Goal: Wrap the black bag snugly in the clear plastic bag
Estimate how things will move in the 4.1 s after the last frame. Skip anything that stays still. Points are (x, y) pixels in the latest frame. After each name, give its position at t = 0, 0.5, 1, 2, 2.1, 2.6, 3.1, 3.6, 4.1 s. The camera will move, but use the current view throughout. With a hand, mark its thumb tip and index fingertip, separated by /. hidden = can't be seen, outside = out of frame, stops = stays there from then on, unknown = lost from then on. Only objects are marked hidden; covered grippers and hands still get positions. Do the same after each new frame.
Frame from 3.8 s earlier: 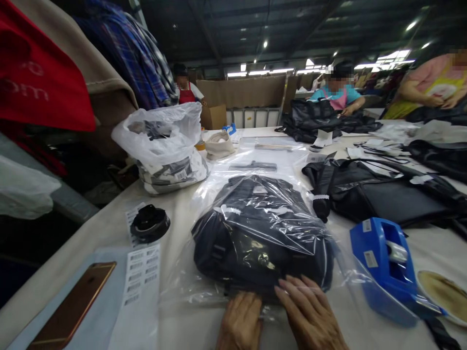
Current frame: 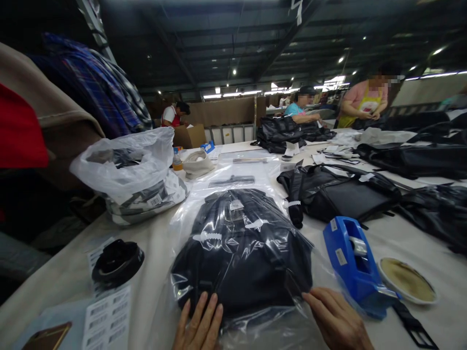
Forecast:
clear plastic bag: (241, 262) (241, 268) (238, 267) (240, 264) (240, 264) (240, 262) (240, 258) (241, 253) (244, 251)
left hand: (227, 345)/(224, 313) (227, 336)/(241, 323) (241, 332)/(241, 331) (272, 300)/(289, 286) (273, 300)/(289, 286) (267, 299)/(282, 295) (271, 302)/(277, 310) (272, 302)/(273, 310) (277, 300)/(294, 297)
right hand: (319, 302)/(304, 296) (322, 306)/(308, 307) (316, 301)/(306, 306) (331, 330)/(311, 310) (325, 333)/(305, 316) (299, 303)/(301, 311) (299, 303)/(304, 308) (323, 293)/(331, 304) (316, 281)/(327, 289)

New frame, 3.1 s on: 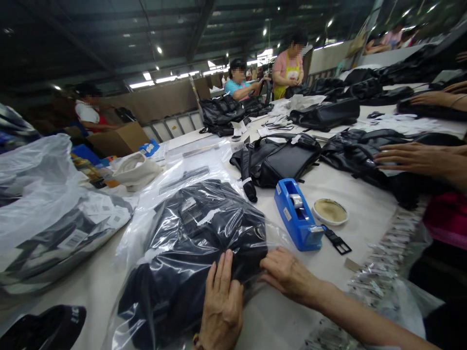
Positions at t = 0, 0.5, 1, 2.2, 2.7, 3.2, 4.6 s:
clear plastic bag: (197, 261) (196, 255) (197, 252) (196, 243) (197, 242) (192, 248) (187, 264)
black backpack: (197, 257) (196, 252) (199, 249) (197, 241) (198, 239) (190, 247) (176, 264)
left hand: (233, 287)/(241, 291) (235, 285)/(239, 291) (237, 284)/(251, 272) (243, 278)/(253, 264) stops
right hand: (260, 273)/(265, 274) (276, 254)/(284, 259) (270, 245)/(280, 248) (311, 213)/(312, 226) (321, 249)/(318, 258) (323, 246)/(326, 256) (266, 261)/(266, 266)

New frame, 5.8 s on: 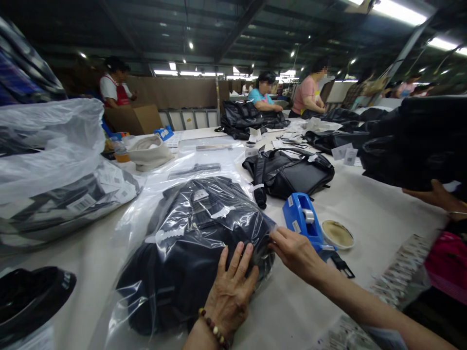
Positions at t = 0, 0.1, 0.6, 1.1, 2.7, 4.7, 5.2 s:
clear plastic bag: (196, 255) (197, 255) (200, 252) (207, 248) (197, 258) (209, 257) (200, 261)
left hand: (248, 281)/(258, 268) (248, 281)/(259, 268) (243, 286)/(253, 274) outside/(189, 333) unknown
right hand: (271, 244)/(272, 249) (276, 255)/(270, 256) (279, 296)/(257, 280) (275, 289)/(257, 278) (299, 282)/(286, 273) unknown

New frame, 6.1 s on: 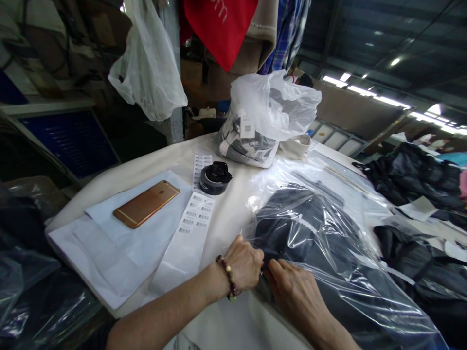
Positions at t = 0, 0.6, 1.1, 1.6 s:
clear plastic bag: (328, 269) (329, 269) (329, 270) (337, 275)
right hand: (273, 267)/(271, 280) (283, 272)/(275, 278) (289, 264)/(287, 272) (280, 298)/(264, 274)

